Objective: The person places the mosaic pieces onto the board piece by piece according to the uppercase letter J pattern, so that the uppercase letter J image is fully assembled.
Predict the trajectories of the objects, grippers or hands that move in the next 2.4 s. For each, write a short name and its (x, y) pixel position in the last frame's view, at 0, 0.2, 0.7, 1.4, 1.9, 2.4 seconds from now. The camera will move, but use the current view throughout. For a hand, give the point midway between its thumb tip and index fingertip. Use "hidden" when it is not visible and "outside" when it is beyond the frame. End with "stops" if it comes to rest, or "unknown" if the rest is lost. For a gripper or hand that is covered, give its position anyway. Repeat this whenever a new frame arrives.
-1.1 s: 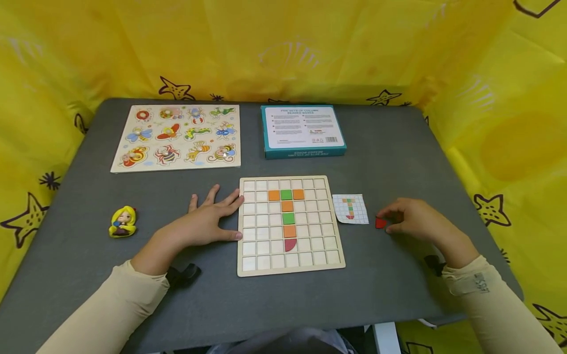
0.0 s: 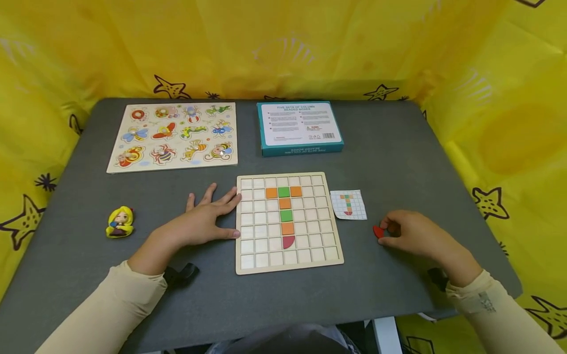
red quarter-circle mosaic piece: (378, 232) (378, 232) (342, 230) (274, 241) (274, 241) hidden
right hand: (382, 240) (382, 239) (345, 236) (279, 245) (275, 245) unknown

